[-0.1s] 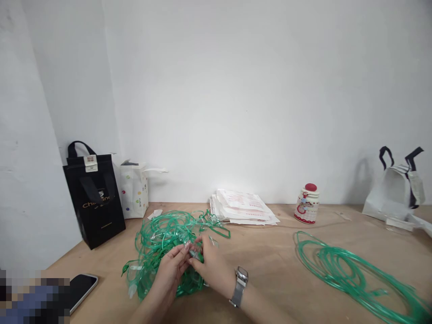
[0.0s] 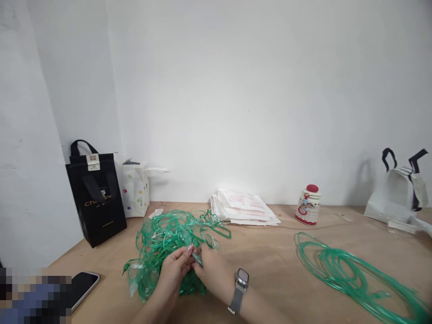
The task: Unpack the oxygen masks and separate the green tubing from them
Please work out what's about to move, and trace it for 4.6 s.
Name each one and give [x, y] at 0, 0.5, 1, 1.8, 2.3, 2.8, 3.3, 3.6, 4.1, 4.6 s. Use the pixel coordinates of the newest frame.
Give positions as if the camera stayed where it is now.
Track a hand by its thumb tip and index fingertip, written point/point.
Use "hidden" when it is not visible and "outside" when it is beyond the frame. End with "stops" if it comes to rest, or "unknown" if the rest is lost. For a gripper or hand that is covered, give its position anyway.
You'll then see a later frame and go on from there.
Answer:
clear green oxygen mask with strap: [198, 252] [205, 253] [200, 254] [194, 255] [194, 246] [220, 230] [217, 240] [225, 243] [229, 262] [228, 268]
left hand: [195, 247]/[196, 249] [202, 253]/[200, 259] [202, 249]/[205, 255] [187, 245]/[184, 244] [189, 242]/[191, 243] [197, 268]/[186, 241] [199, 267]/[196, 246] [202, 266]/[197, 241] [212, 283]/[217, 270] [222, 301]/[222, 299]
right hand: [199, 261]/[197, 252] [206, 267]/[200, 236] unknown

